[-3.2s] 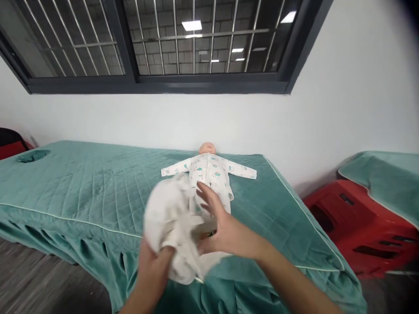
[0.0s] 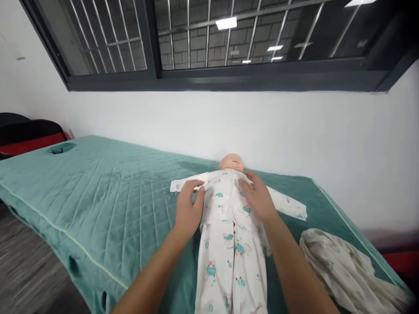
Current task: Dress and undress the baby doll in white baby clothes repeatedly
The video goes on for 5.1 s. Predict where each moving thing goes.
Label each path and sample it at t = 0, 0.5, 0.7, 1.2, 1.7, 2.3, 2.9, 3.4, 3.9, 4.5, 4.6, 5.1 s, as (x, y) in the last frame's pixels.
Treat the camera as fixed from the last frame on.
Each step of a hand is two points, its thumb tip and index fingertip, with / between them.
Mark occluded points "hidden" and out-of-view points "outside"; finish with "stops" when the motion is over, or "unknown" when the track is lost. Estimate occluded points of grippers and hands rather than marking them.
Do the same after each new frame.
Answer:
left hand: (202, 188)/(206, 185) (233, 174)/(238, 172) (233, 174)/(238, 171) (233, 175)/(239, 172) (235, 177)/(240, 174) (236, 184)/(236, 185) (235, 196)/(236, 200) (231, 200)/(236, 200) (231, 199)/(236, 197) (234, 194)/(233, 196) (233, 194)/(234, 195) (230, 189)/(228, 185)
right hand: (241, 181)/(242, 172) (238, 180)/(236, 173) (237, 180)/(235, 173) (236, 180)/(234, 173) (238, 180)/(238, 173) (236, 183)/(239, 172) (238, 193)/(241, 171) (234, 198)/(238, 172) (233, 195)/(239, 171) (233, 193)/(232, 179) (233, 193)/(232, 183) (258, 177)/(255, 182)

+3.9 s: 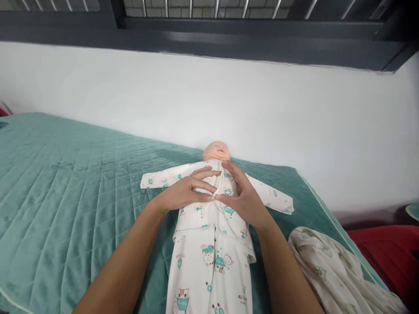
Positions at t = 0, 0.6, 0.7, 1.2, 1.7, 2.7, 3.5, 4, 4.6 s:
white printed baby shirt: (215, 201) (214, 200) (214, 200) (207, 201) (182, 190) (179, 205) (177, 197) (174, 198) (177, 201)
left hand: (214, 199)/(221, 196) (218, 192)/(217, 195) (218, 193)/(218, 193) (214, 186)/(211, 181) (178, 160)/(175, 163) (189, 170)/(193, 164) (171, 171)/(175, 166) (172, 170)/(175, 166) (168, 171)/(174, 164)
right hand: (217, 194)/(226, 162) (217, 191)/(217, 173) (217, 191)/(217, 178) (248, 170)/(244, 176) (256, 181)/(261, 177) (244, 182)/(235, 171) (259, 181)/(251, 178) (181, 174)/(178, 168) (180, 174)/(176, 170)

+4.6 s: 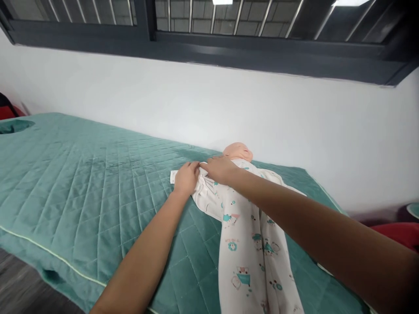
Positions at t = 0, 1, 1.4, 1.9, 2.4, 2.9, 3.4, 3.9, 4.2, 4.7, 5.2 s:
baby doll: (244, 208) (251, 206) (247, 204) (247, 204) (247, 204) (247, 204) (240, 201) (235, 202) (235, 202) (232, 197) (229, 201)
white printed baby shirt: (208, 195) (209, 196) (208, 199) (203, 197) (277, 203) (278, 210) stops
left hand: (196, 169)/(199, 163) (193, 173)/(195, 166) (208, 176)/(206, 164) (201, 173)/(200, 166) (238, 172)/(245, 169) (278, 184)/(275, 182) (264, 179)/(266, 178) (268, 188)/(268, 183) (269, 181)/(268, 176) (263, 169)/(264, 167) (266, 183)/(268, 177)
right hand: (208, 172)/(203, 168) (227, 163)/(221, 156) (269, 184)/(266, 175) (282, 186)/(278, 177) (279, 184)/(275, 180) (280, 184)/(277, 181) (288, 185)/(285, 184) (284, 184)/(281, 185) (290, 183)/(286, 183) (292, 181)/(290, 181) (296, 180)/(294, 179)

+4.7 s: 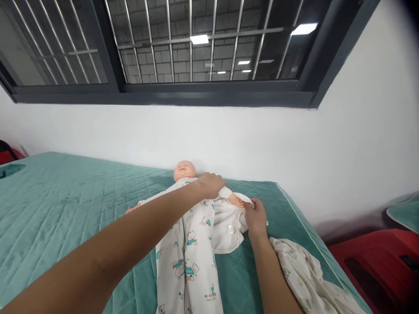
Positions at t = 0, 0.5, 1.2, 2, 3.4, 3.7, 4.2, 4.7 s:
baby doll: (187, 222) (188, 226) (191, 209) stops
white printed baby shirt: (229, 227) (229, 229) (148, 218) stops
white printed baby pants: (187, 257) (187, 257) (187, 257) (185, 243) (183, 257) (183, 260) (182, 274) (184, 282)
left hand: (216, 190)/(221, 187) (222, 204)/(226, 197) (170, 209)/(169, 206) (190, 189)/(186, 182) (183, 199)/(187, 201) (184, 201)/(187, 203) (177, 206)/(175, 214) (177, 230)/(170, 227)
right hand: (245, 199)/(246, 199) (246, 198)/(246, 198) (248, 196)/(253, 195) (248, 199)/(257, 194) (198, 211)/(201, 194) (197, 211)/(203, 203) (199, 214)/(203, 214) (206, 225)/(208, 223)

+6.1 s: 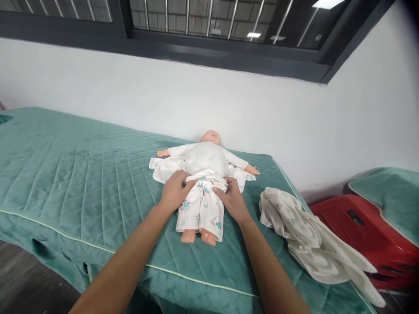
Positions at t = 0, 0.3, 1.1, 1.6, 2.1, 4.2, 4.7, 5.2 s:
white printed baby pants: (203, 205) (202, 205) (203, 201) (204, 201) (202, 203) hidden hidden (200, 259)
left hand: (194, 180)/(190, 182) (194, 190)/(190, 186) (198, 180)/(195, 179) (191, 199)/(188, 203) (193, 204)/(191, 194) unknown
right hand: (215, 188)/(222, 180) (214, 186)/(220, 184) (215, 197)/(217, 194) (215, 192)/(219, 191) (210, 228)/(213, 218) unknown

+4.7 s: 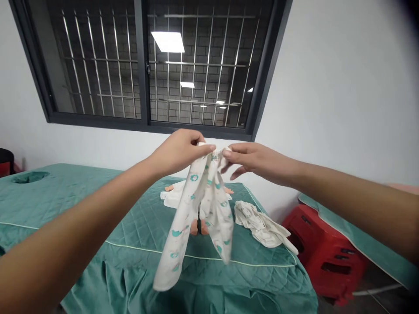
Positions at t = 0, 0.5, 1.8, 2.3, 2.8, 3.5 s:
baby doll: (199, 225) (199, 225) (198, 187) (158, 182) (145, 184) (145, 184)
white printed baby shirt: (173, 198) (173, 198) (173, 198) (173, 198) (173, 198) (190, 209)
white printed baby pants: (203, 196) (200, 199) (174, 220) (174, 220) (174, 220) (202, 217)
left hand: (216, 146)/(203, 154) (203, 191)/(200, 179) unknown
right hand: (223, 155)/(218, 163) (211, 153)/(210, 156) (193, 171)/(194, 174) (164, 168)/(170, 169) (182, 181)/(186, 185) (198, 204)/(199, 205)

